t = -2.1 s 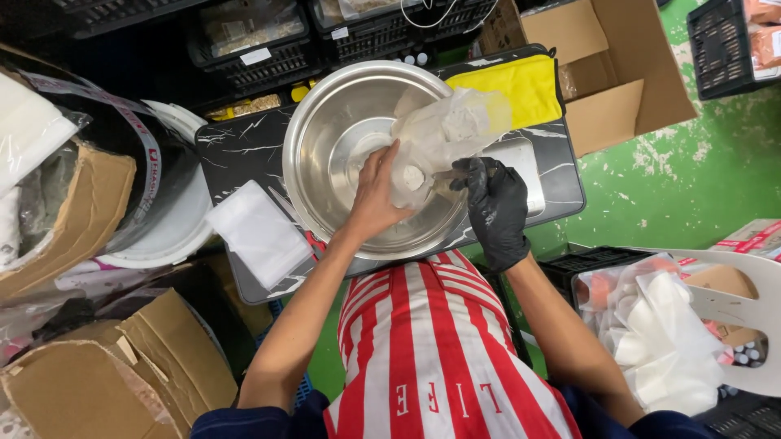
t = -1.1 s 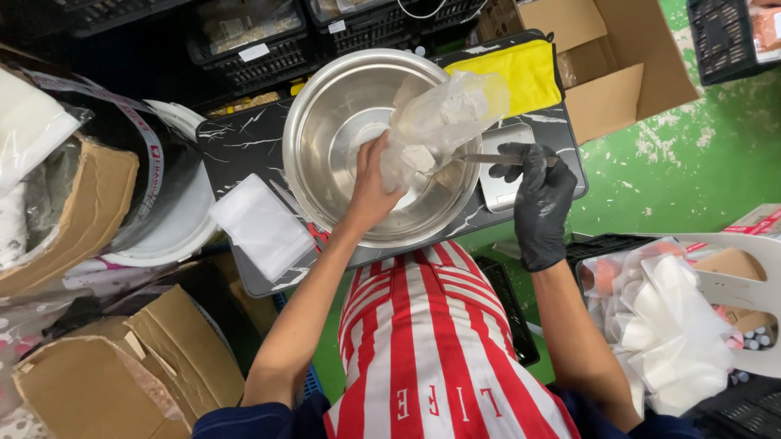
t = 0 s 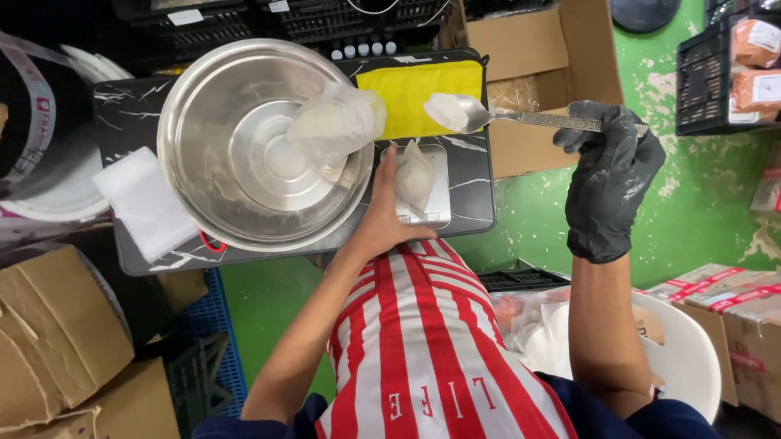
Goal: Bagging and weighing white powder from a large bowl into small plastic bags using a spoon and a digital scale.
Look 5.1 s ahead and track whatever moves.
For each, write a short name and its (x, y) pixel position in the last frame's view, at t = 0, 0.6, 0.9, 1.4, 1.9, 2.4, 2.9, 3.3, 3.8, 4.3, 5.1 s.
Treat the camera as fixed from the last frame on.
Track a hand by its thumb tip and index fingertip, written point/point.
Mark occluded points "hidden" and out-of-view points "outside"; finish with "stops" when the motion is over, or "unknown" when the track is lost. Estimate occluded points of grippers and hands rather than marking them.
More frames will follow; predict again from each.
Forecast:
metal spoon: (525, 118) (433, 99) (434, 97) (446, 96) (370, 112) stops
small plastic bag: (415, 178) (418, 180) (418, 180) (418, 180) (418, 180) (418, 180) (392, 174) (280, 221) (187, 242) (321, 249) (422, 363)
left hand: (437, 235)/(391, 151) (390, 237)/(370, 189) (429, 236)/(389, 159) (435, 235)/(406, 140) (417, 240)/(379, 187) (434, 222)/(410, 222) (347, 189)/(359, 191) (194, 216)/(213, 217) (158, 243)/(152, 234) (287, 249)/(312, 241) (368, 316)/(377, 308)
right hand: (618, 114)/(576, 113) (508, 84)/(469, 88) (508, 81)/(470, 85) (518, 84)/(484, 84) (397, 108)/(386, 112) (446, 103)/(432, 88) (454, 190)/(454, 138) (333, 207)/(372, 221) (215, 216)/(215, 211) (365, 261)/(367, 264) (427, 381)/(429, 384)

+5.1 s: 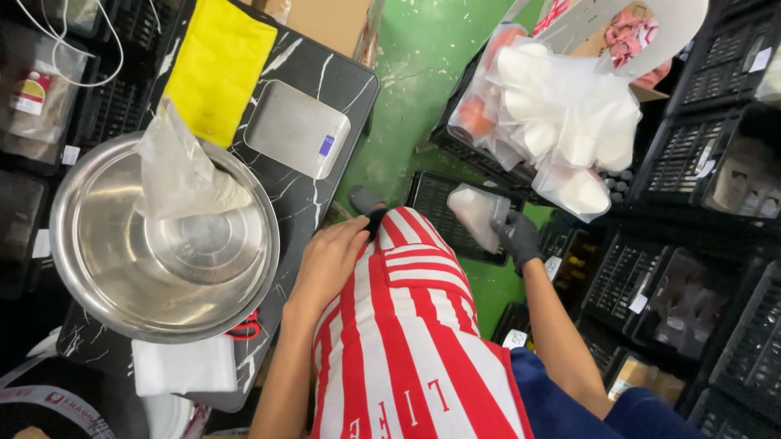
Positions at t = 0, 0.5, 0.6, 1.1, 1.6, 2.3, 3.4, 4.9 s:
small plastic bag: (477, 215) (469, 236) (473, 237) (456, 226) (440, 216) (440, 216) hidden hidden
small plastic bag: hidden hidden hidden hidden hidden (163, 352) (94, 388) outside
left hand: (365, 232)/(370, 220) (349, 237)/(354, 226) (340, 240)/(345, 228) (208, 317)/(211, 309) (225, 360)/(212, 359) (199, 347)/(194, 352) (149, 341)/(146, 343) (90, 315)/(46, 313)
right hand: (491, 220)/(497, 220) (472, 233)/(487, 232) (474, 232)/(491, 230) (438, 189)/(452, 189) (494, 215)/(507, 220) (515, 259)/(515, 270) (157, 354)/(127, 344) (73, 286)/(93, 298)

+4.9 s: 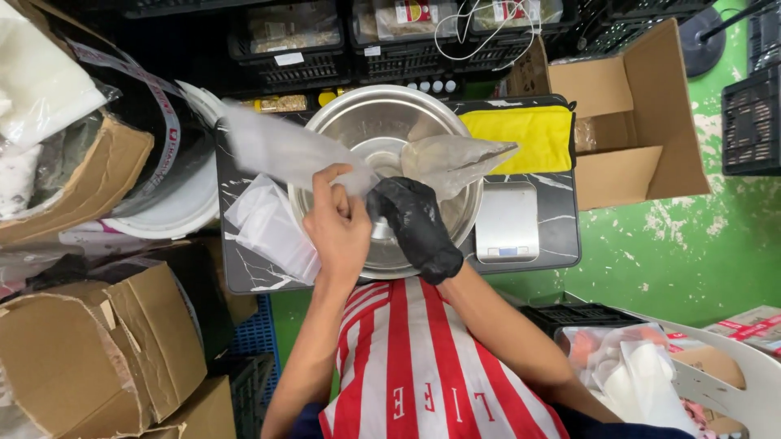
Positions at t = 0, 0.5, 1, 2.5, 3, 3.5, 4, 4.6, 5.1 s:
small plastic bag: (293, 151) (336, 152) (356, 178) (367, 308) (390, 227) (410, 224) (397, 212) (413, 211) (429, 222)
left hand: (347, 200)/(347, 178) (387, 222)/(395, 189) (304, 173)/(291, 160) (407, 328)/(431, 262) (352, 197)/(372, 173) (391, 210)/(367, 191) (365, 184)/(365, 182) (383, 187)/(385, 193) (392, 190)/(399, 194)
right hand: (371, 182)/(367, 200) (398, 167)/(374, 168) (410, 171)/(403, 179) (402, 314)/(402, 290) (531, 142)/(542, 123) (501, 158)/(511, 146) (461, 165)/(462, 155) (448, 182)/(448, 166) (463, 166)/(460, 160)

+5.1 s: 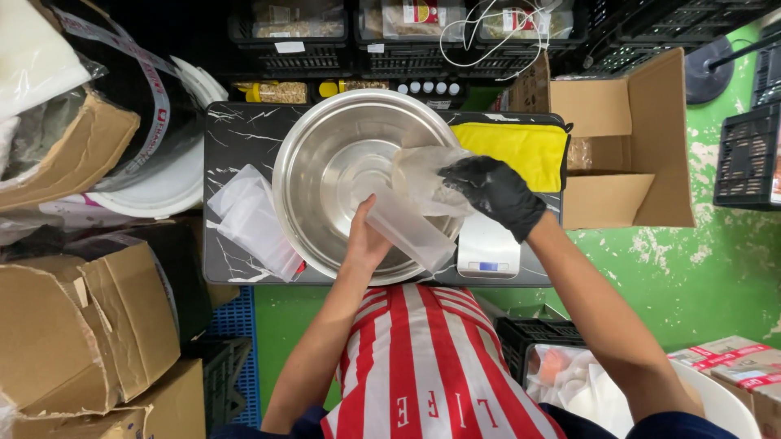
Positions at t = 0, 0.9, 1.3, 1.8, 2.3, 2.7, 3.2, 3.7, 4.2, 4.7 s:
metal spoon: hidden (477, 181) (481, 190) (495, 186) (504, 194) (536, 202) (451, 208) (520, 174) (459, 176) (456, 188)
small plastic bag: (410, 229) (391, 222) (365, 211) (355, 188) (375, 186) (387, 190) (408, 205) (372, 183) stops
left hand: (375, 195)/(383, 197) (365, 194)/(367, 190) (361, 203)/(347, 171) (378, 215)/(346, 153) (392, 226)/(365, 150) (395, 227)/(388, 156) (410, 254)/(416, 171) (388, 216)/(362, 153) (407, 246)/(354, 161) (407, 240)/(406, 226)
right hand: (445, 181)/(443, 175) (499, 161)/(497, 162) (507, 179)/(495, 182) (527, 178)/(514, 179) (543, 189)/(530, 190) (584, 200)/(573, 199) (460, 197)/(457, 197) (556, 189)/(559, 185) (476, 175)/(481, 172) (452, 181)/(455, 173)

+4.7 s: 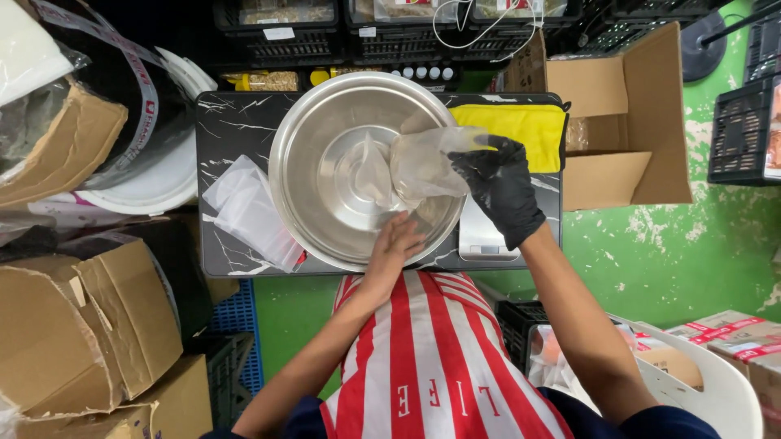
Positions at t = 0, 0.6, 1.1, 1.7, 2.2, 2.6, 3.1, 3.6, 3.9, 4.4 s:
metal spoon: (458, 173) (455, 186) (495, 180) (491, 176) (545, 179) (462, 173) (478, 158) (486, 162) (490, 163) (495, 166)
small plastic bag: (372, 172) (372, 172) (372, 172) (381, 167) (377, 177) (389, 183) (369, 168) stops
large clear bag of white powder: (430, 162) (433, 176) (440, 174) (440, 174) (440, 174) (440, 174) (440, 174) (440, 174) (427, 171) (435, 173)
left hand: (411, 227)/(408, 213) (388, 194)/(401, 189) (400, 240)/(340, 190) (393, 212)/(362, 127) (379, 209)/(369, 145) (383, 219)/(380, 144) (380, 204)/(346, 137) (394, 196)/(397, 197) (390, 179)/(399, 184) (398, 212)/(385, 207)
right hand: (454, 166)/(456, 157) (462, 180)/(467, 179) (523, 158)/(517, 164) (529, 157)/(527, 167) (607, 164)/(592, 173) (471, 157)/(472, 161) (506, 164)/(515, 166) (453, 175)/(446, 167) (442, 185)/(440, 180) (522, 151)/(509, 159)

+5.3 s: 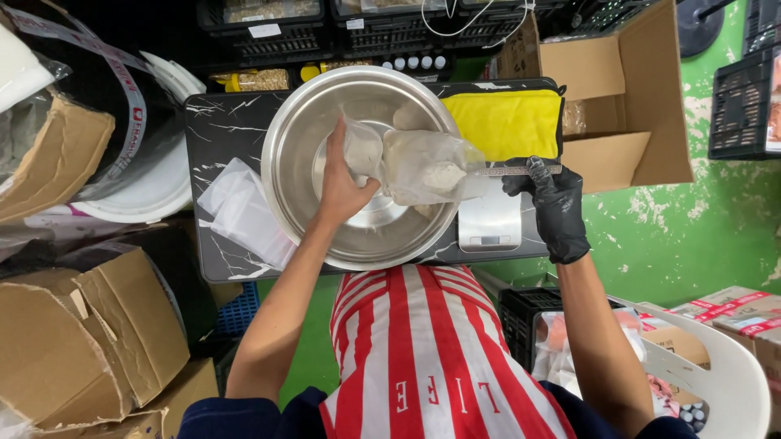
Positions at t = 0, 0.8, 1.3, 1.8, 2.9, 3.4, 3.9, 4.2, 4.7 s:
metal spoon: (491, 172) (498, 175) (518, 179) (446, 182) (467, 174) (461, 179) (457, 183) (455, 186) (490, 169)
small plastic bag: (362, 151) (366, 143) (354, 176) (378, 189) (348, 168) stops
left hand: (375, 180)/(340, 114) (388, 164)/(338, 109) (360, 203)/(335, 144) (381, 224)/(359, 154) (382, 210)/(351, 201) (388, 187)/(387, 189) (382, 182)/(392, 180) (382, 181)/(394, 180) (395, 221)/(363, 205)
right hand: (530, 158)/(514, 165) (543, 160)/(527, 167) (569, 165)/(553, 175) (486, 163)/(472, 168) (490, 173)/(491, 169) (449, 157)/(454, 153) (467, 153)/(453, 159) (458, 174)/(459, 171) (514, 149)/(509, 159)

